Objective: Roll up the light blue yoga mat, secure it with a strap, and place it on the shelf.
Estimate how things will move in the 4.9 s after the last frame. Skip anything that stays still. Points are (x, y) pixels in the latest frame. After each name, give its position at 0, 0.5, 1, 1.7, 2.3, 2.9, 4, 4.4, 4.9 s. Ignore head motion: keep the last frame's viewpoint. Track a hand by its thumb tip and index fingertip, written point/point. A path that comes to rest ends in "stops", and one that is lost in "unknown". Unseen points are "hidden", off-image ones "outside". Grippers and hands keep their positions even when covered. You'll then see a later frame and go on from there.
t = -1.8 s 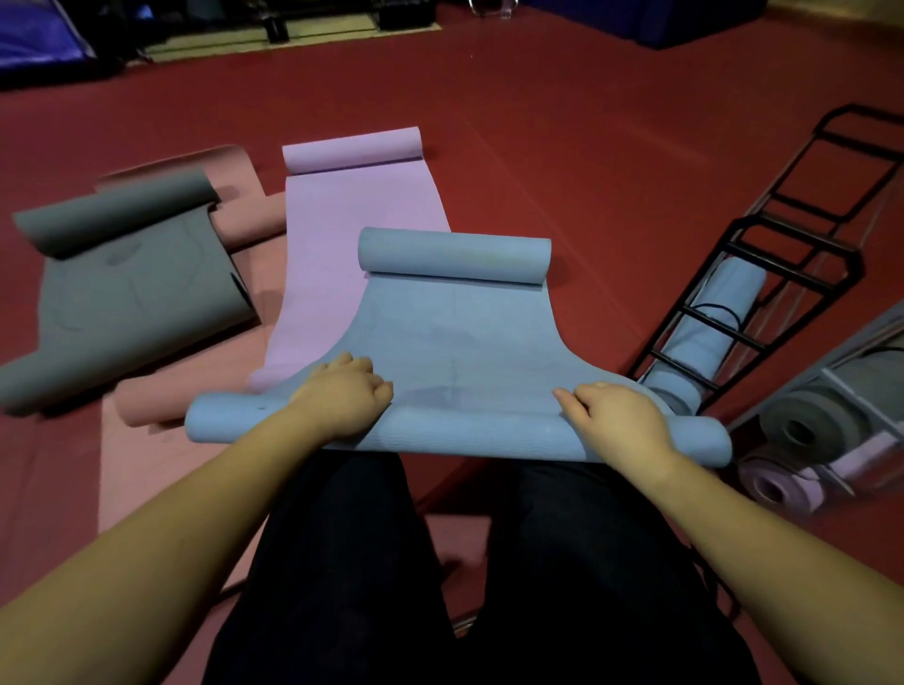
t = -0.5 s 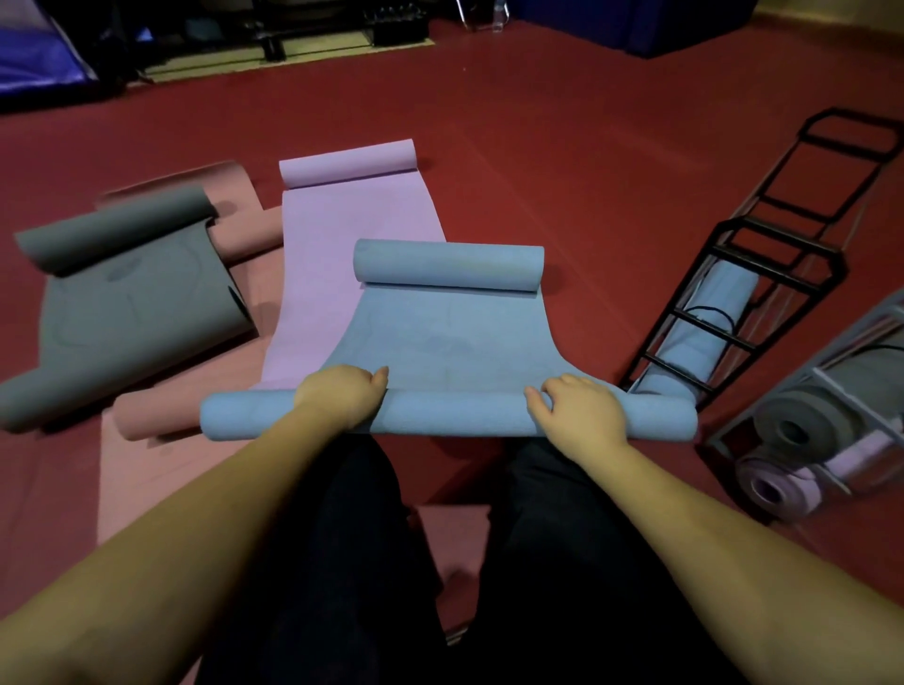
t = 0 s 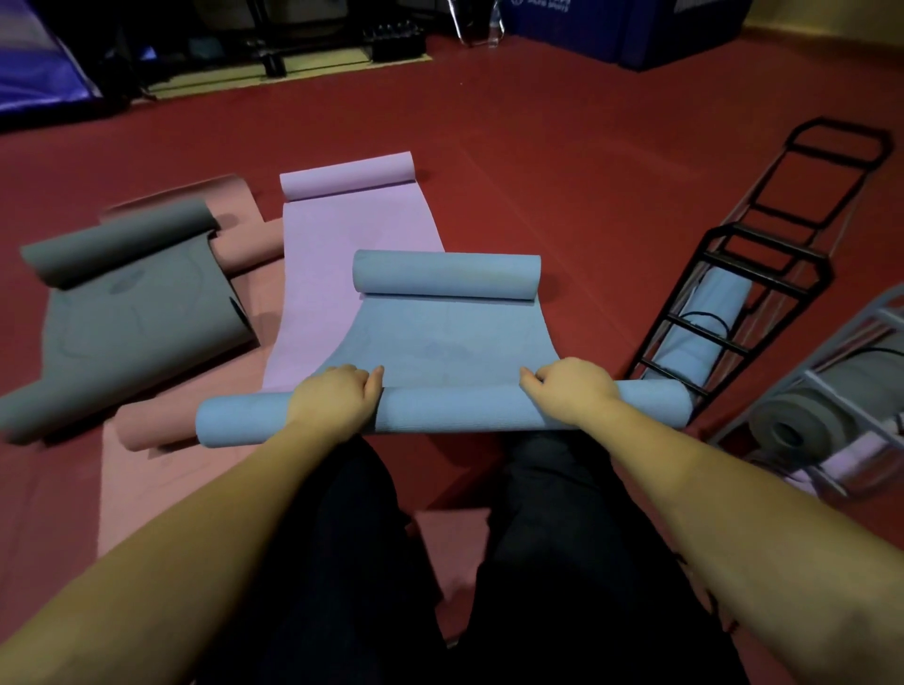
light blue yoga mat: (446, 362) (442, 383) (443, 377) (446, 373) (444, 379) (443, 382) (445, 373) (443, 392) (440, 385)
left hand: (375, 367)/(360, 392) (379, 382)/(371, 398) (381, 390)/(367, 400) (378, 371)/(360, 402) (384, 372)/(359, 400) (389, 388)/(376, 394) (385, 364)/(362, 395) (386, 377)/(360, 394) (385, 384)/(379, 395)
right hand: (524, 367)/(544, 393) (529, 397)/(531, 410) (518, 394)/(546, 421) (513, 382)/(538, 400) (514, 378)/(540, 400) (518, 389)/(540, 405) (505, 363)/(532, 389) (508, 385)/(520, 395) (511, 377)/(534, 398)

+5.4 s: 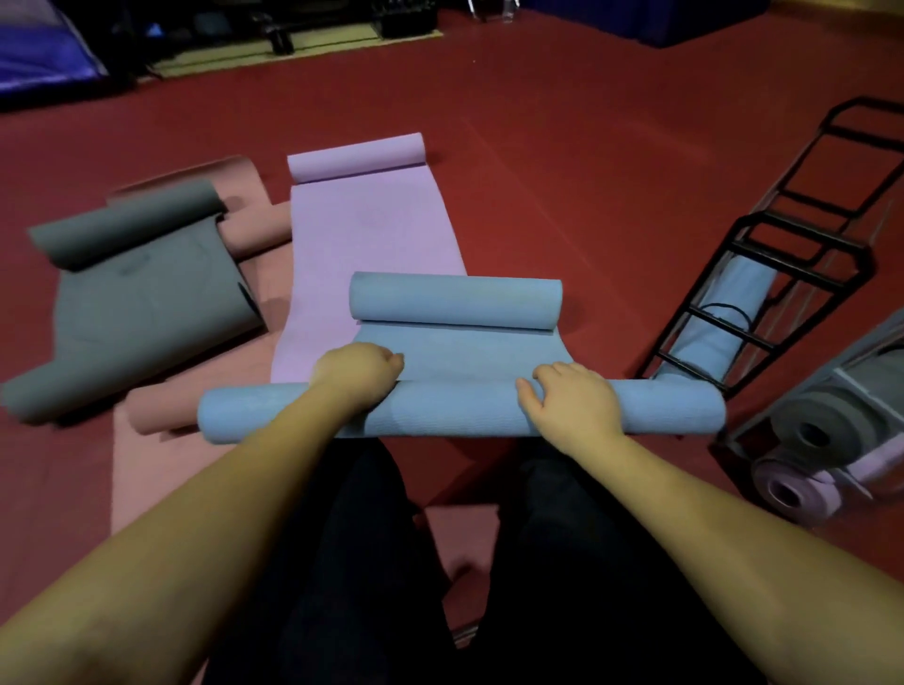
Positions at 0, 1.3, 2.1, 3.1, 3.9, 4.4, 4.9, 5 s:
left hand: (393, 349)/(383, 370) (408, 383)/(382, 403) (414, 352)/(393, 370) (417, 361)/(390, 378) (426, 352)/(397, 379) (424, 354)/(397, 375) (418, 344)/(386, 364) (417, 352)/(385, 368)
right hand: (522, 383)/(546, 400) (514, 377)/(528, 377) (519, 383)/(541, 394) (515, 370)/(531, 377) (512, 370)/(535, 386) (510, 365)/(537, 384) (514, 344)/(538, 366) (511, 356)/(536, 370)

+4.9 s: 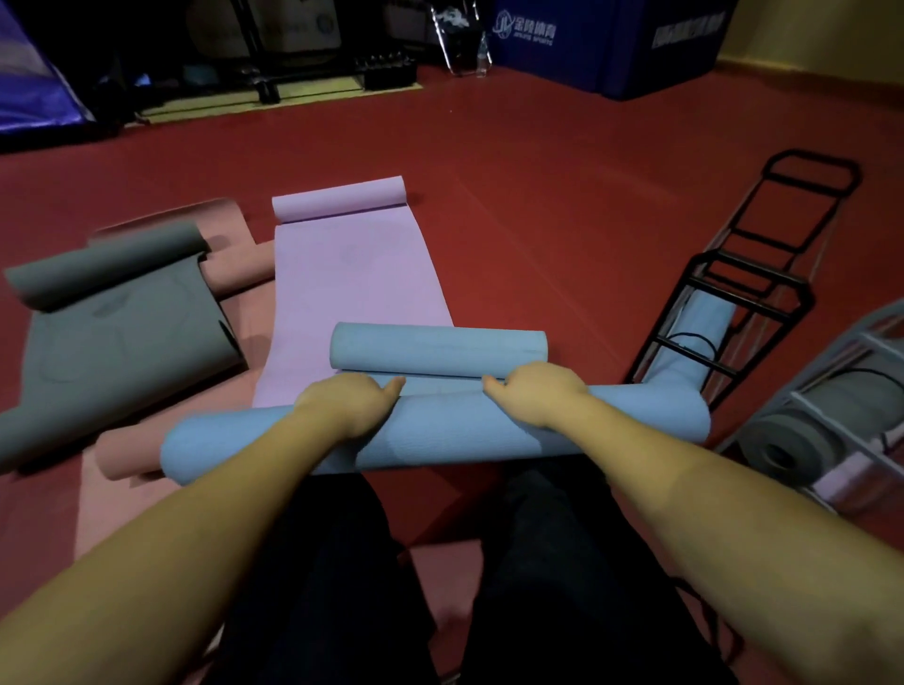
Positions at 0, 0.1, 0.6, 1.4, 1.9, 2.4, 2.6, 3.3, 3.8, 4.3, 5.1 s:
light blue yoga mat: (439, 410) (438, 415) (439, 416) (441, 406) (442, 407) (448, 423) (448, 423) (439, 412) (445, 409) (447, 430) (444, 419)
left hand: (398, 379)/(367, 399) (397, 387)/(366, 403) (394, 411)/(364, 434) (403, 402)/(374, 423) (401, 376)/(376, 404) (393, 397)/(371, 420) (394, 410)/(369, 434) (402, 377)/(377, 399) (404, 387)/(382, 399) (404, 382)/(379, 397) (415, 376)/(390, 399)
right hand: (489, 377)/(514, 397) (487, 388)/(512, 401) (478, 393)/(491, 403) (477, 394)/(505, 402) (482, 372)/(507, 386) (478, 399)/(488, 413) (479, 393)/(492, 400) (476, 397)/(506, 407) (474, 376)/(503, 388) (479, 388)/(498, 395) (487, 386)/(508, 401)

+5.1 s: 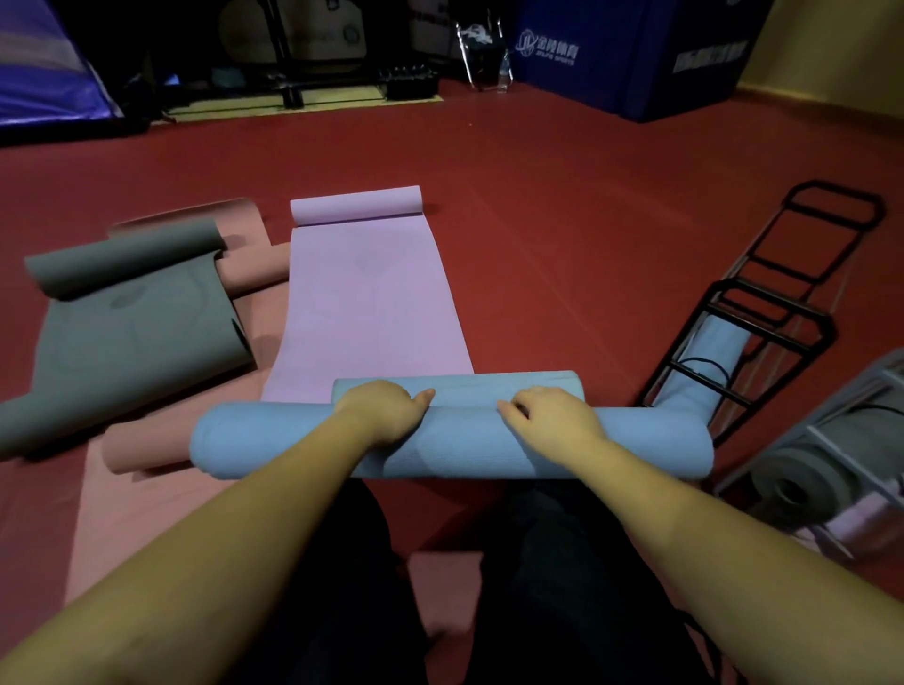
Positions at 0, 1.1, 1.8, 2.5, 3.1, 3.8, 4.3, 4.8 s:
left hand: (428, 389)/(401, 410) (428, 397)/(390, 408) (416, 488)/(401, 406) (410, 484)/(421, 421) (431, 469)/(419, 402) (406, 484)/(401, 410) (409, 480)/(421, 429) (418, 451)/(422, 419)
right hand: (500, 404)/(520, 419) (503, 388)/(535, 417) (487, 388)/(519, 404) (490, 389)/(510, 407) (488, 403)/(513, 408) (479, 384)/(505, 397) (500, 377)/(519, 408) (486, 406)/(514, 413)

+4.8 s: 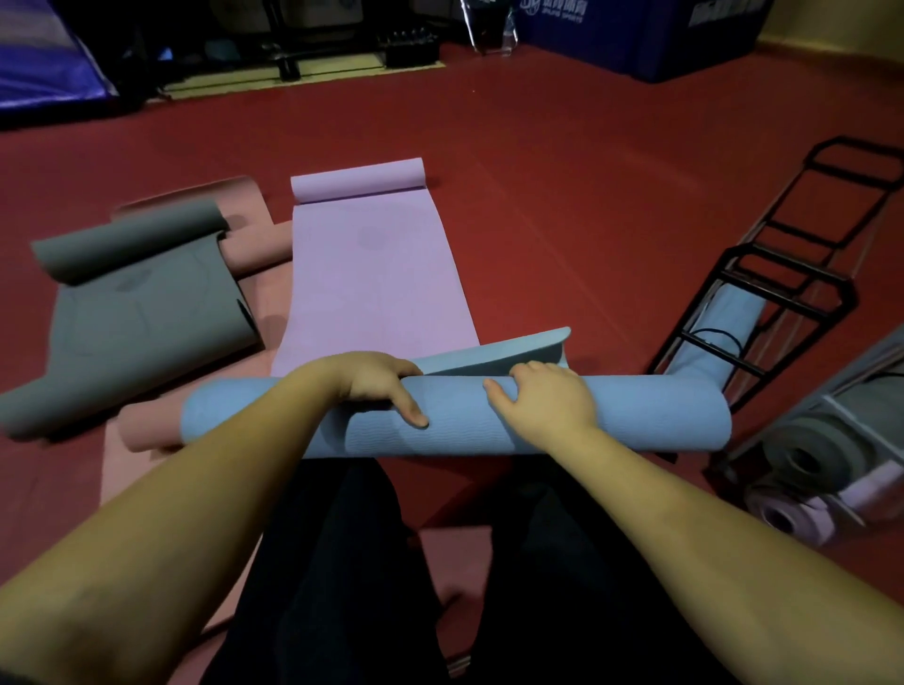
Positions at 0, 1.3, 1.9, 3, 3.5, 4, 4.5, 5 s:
light blue yoga mat: (458, 408) (458, 418) (459, 405) (459, 431) (458, 417) (458, 411) (469, 405) (470, 427)
left hand: (422, 425)/(426, 395) (416, 448)/(425, 402) (428, 425)/(417, 371) (413, 483)/(412, 412) (408, 435)/(420, 403) (425, 406)/(425, 372) (410, 461)/(404, 376) (420, 482)/(419, 397)
right hand: (490, 380)/(519, 387) (496, 354)/(519, 378) (482, 365)/(510, 377) (481, 379)/(501, 398) (493, 378)/(510, 382) (487, 359)/(508, 379) (484, 351)/(506, 373) (483, 382)/(488, 397)

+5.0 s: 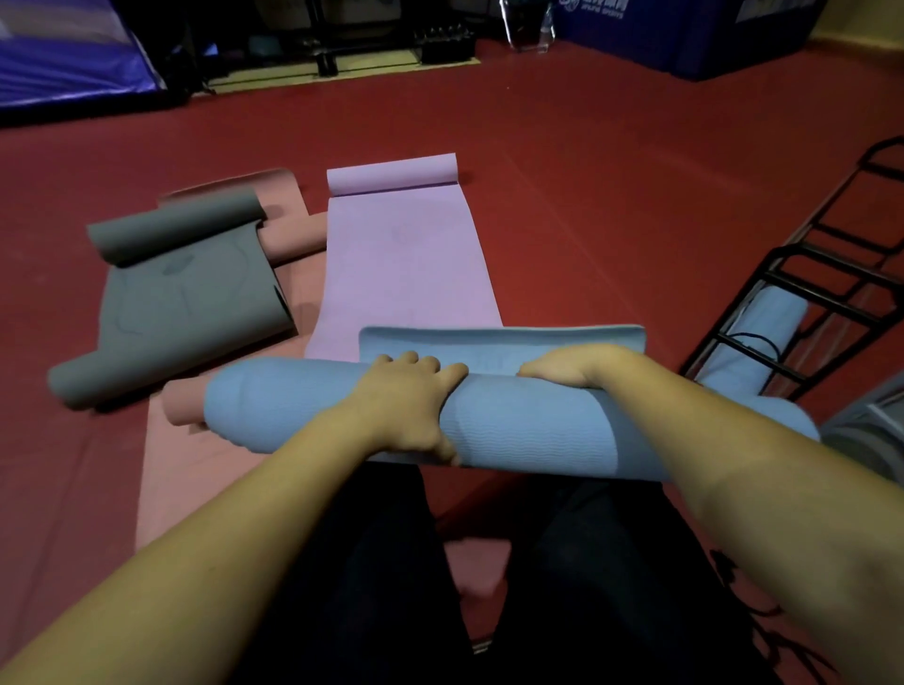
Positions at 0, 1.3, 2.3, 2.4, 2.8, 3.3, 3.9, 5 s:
light blue yoga mat: (506, 412) (510, 392) (514, 402) (511, 400) (514, 394) (516, 393) (508, 405) (504, 387)
left hand: (457, 461)/(457, 381) (443, 449)/(439, 364) (456, 435)/(457, 383) (454, 426)/(458, 383) (467, 405)/(460, 357) (453, 436)/(452, 347) (460, 458)/(454, 377) (442, 457)/(464, 369)
right hand: (519, 370)/(523, 386) (520, 339)/(541, 362) (530, 350)/(549, 373) (529, 355)/(544, 374) (526, 351)/(541, 369) (521, 343)/(542, 365) (521, 351)/(532, 373) (513, 337)/(536, 360)

